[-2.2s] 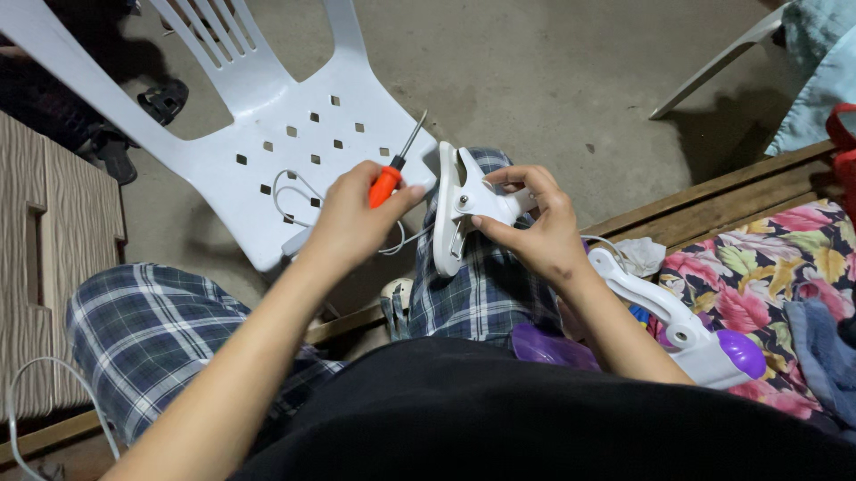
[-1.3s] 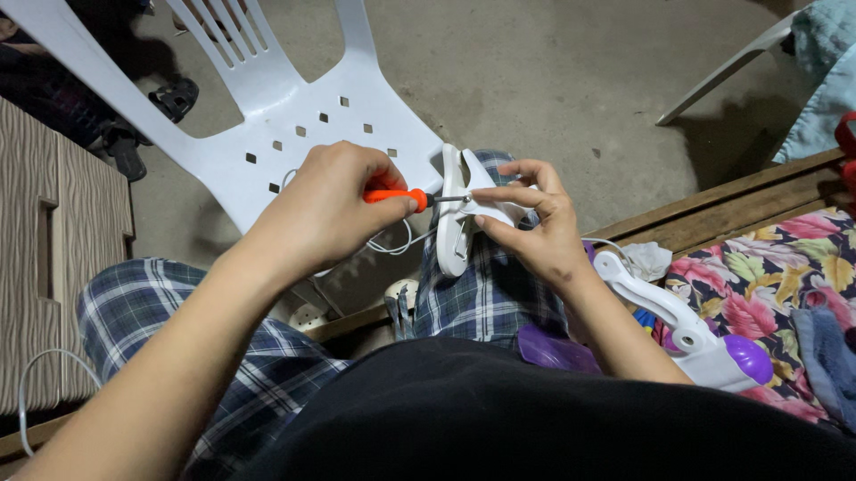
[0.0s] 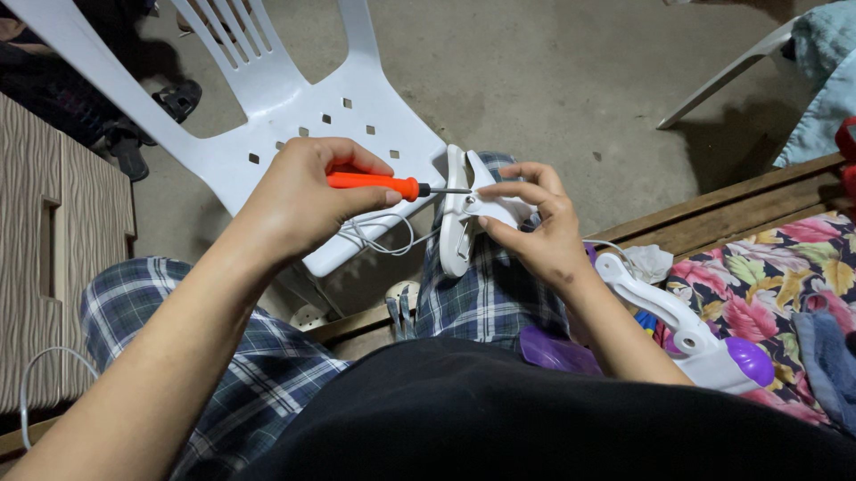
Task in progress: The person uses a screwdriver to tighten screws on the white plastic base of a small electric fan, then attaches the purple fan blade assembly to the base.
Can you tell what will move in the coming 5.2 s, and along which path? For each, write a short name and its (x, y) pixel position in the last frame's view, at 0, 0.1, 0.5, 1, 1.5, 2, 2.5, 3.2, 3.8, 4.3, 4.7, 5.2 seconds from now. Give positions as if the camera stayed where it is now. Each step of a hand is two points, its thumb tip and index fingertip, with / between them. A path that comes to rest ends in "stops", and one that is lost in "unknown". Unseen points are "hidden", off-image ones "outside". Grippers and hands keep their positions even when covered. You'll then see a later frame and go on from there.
orange-handled screwdriver: (408, 188) (409, 188) (412, 190) (421, 185) (426, 179) (427, 175) (418, 182) (431, 178) (411, 186) (416, 177) (404, 186) (397, 191)
white plastic fan clip base: (471, 207) (471, 207) (471, 207) (471, 206) (469, 210) (469, 210) (468, 211) (467, 213) (464, 215) (463, 213) (460, 216) (454, 216)
left hand: (392, 199)/(386, 185) (391, 195)/(387, 187) (395, 196)/(390, 185) (411, 183)/(390, 184) (430, 173)/(390, 161) (429, 173)/(408, 124) (409, 154)/(364, 178) (428, 184)/(414, 155) (405, 149)/(346, 188) (385, 171)/(385, 143) (399, 178)/(344, 178) (378, 179)/(354, 181)
right hand: (485, 224)/(484, 197) (485, 225)/(482, 200) (484, 226)/(480, 200) (484, 227)/(477, 200) (481, 225)/(483, 189) (482, 230)/(472, 197) (481, 232)/(470, 203) (478, 233)/(466, 206) (479, 235)/(464, 208) (473, 232)/(461, 205) (472, 234)/(457, 207) (475, 233)/(463, 171)

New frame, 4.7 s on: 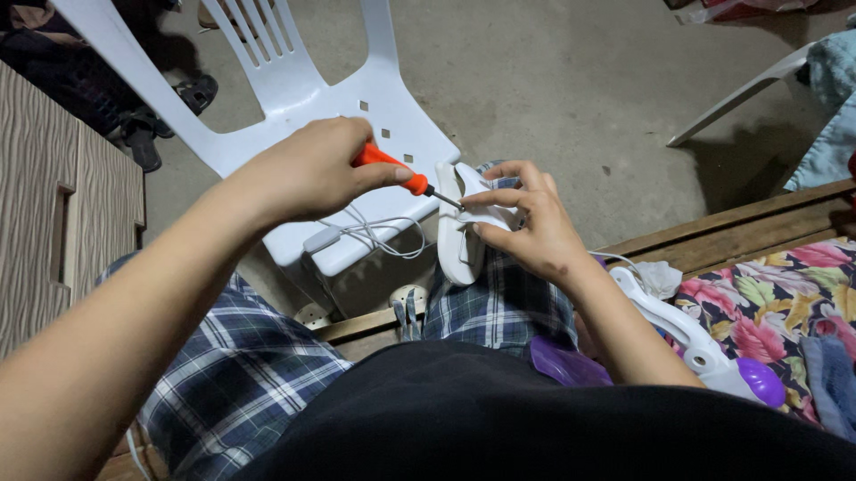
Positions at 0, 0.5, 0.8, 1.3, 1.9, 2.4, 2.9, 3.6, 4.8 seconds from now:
orange-handled screwdriver: (415, 183) (407, 188) (431, 195) (443, 237) (455, 268) (464, 234) (467, 237) (465, 231) (464, 238)
white plastic fan clip base: (468, 215) (462, 215) (484, 217) (499, 213) (513, 210) (515, 210) (514, 210) (507, 213) (504, 216)
left hand: (410, 174)/(356, 172) (390, 175)/(366, 176) (411, 198)/(402, 186) (427, 254)/(417, 272) (426, 291)/(439, 288) (455, 241)/(455, 268) (451, 231)/(471, 260) (438, 248)/(439, 237) (442, 249)/(440, 244)
right hand: (479, 234)/(466, 206) (483, 233)/(473, 171) (503, 228)/(481, 139) (510, 218)/(517, 153) (530, 184)/(524, 175) (538, 172)/(528, 176) (536, 172)/(525, 175) (525, 174)/(519, 171) (517, 178)/(516, 177)

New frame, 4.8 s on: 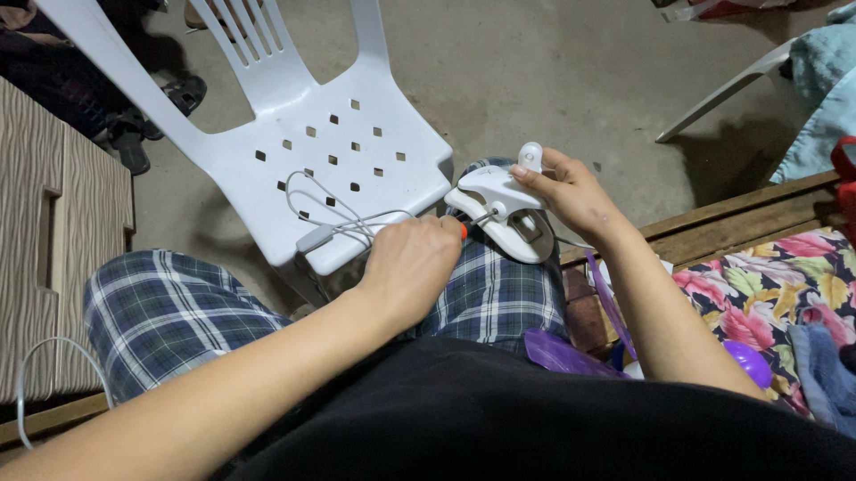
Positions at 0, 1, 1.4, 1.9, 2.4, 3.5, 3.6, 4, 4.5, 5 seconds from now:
orange-handled screwdriver: (463, 231) (448, 242) (456, 231) (446, 231) (450, 249) (473, 229) (470, 230) (450, 244) (476, 223) (449, 236)
left hand: (441, 243)/(439, 238) (440, 229)/(451, 265) (457, 244)/(439, 229) (449, 242)/(429, 225) (448, 245)/(461, 263) (464, 234)/(445, 228) (459, 226)/(434, 238) (445, 251)/(459, 253) (465, 220)/(443, 219) (459, 241)/(441, 226)

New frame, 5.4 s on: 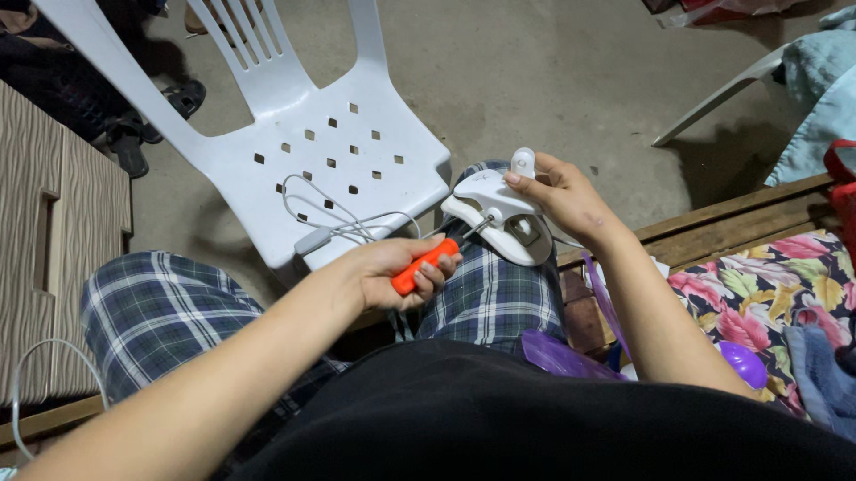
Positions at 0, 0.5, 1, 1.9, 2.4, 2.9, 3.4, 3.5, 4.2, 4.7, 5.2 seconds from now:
orange-handled screwdriver: (447, 249) (470, 225) (484, 214) (445, 242) (441, 241) (470, 223) (436, 244) (437, 240) (470, 229) (434, 251) (433, 240)
left hand: (441, 235)/(456, 259) (459, 234)/(437, 253) (455, 235)/(462, 214) (443, 227)/(448, 260) (445, 232)/(435, 257) (437, 244)/(435, 231) (432, 223)/(432, 250) (448, 243)/(430, 258) (435, 257)/(446, 242) (428, 237)/(432, 262) (442, 243)/(423, 253)
right hand: (509, 179)/(508, 173) (510, 179)/(509, 176) (521, 166)/(514, 167) (529, 184)/(523, 181) (529, 185)/(522, 182) (524, 181)/(520, 177) (522, 182)/(518, 177) (520, 182)/(514, 178) (516, 186)/(510, 184) stops

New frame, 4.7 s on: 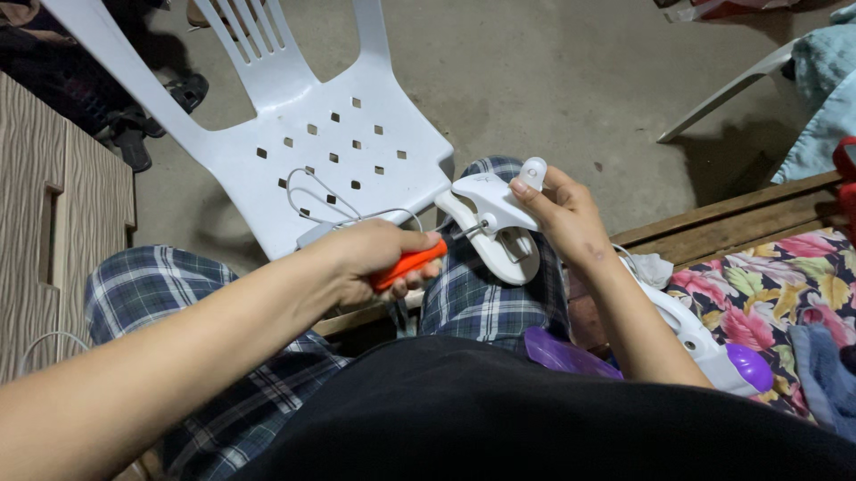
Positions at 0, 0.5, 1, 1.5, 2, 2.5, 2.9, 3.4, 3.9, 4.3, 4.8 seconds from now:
orange-handled screwdriver: (436, 249) (436, 238) (471, 226) (434, 257) (433, 255) (471, 226) (432, 230) (432, 257) (429, 246) (442, 254) (436, 259)
left hand: (430, 235)/(434, 260) (444, 241)/(425, 251) (427, 247)/(444, 224) (432, 243)/(432, 277) (438, 240)/(430, 271) (432, 246)/(444, 225) (443, 233)/(409, 248) (425, 254)/(436, 268) (441, 250)/(419, 251) (442, 266)/(430, 246) (433, 253)/(446, 272)

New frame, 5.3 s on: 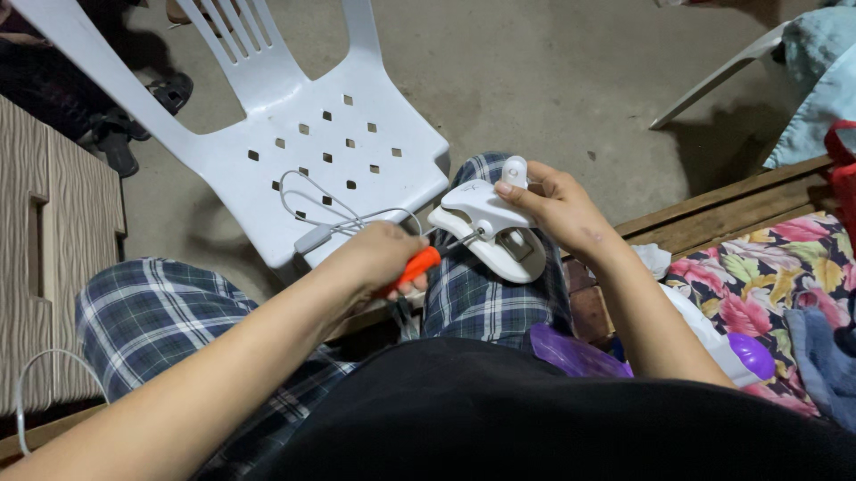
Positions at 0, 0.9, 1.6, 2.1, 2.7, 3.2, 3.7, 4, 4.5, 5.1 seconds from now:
orange-handled screwdriver: (428, 258) (442, 249) (434, 263) (437, 235) (456, 237) (434, 254) (438, 240) (451, 234) (434, 228) (440, 258)
left hand: (423, 241)/(426, 268) (432, 254)/(436, 238) (430, 258)/(450, 275) (443, 241)/(422, 237) (449, 229)/(426, 239) (429, 259)/(441, 269) (437, 224)/(428, 251) (429, 237)/(434, 231) (441, 234)/(423, 236) (432, 261)/(452, 274)

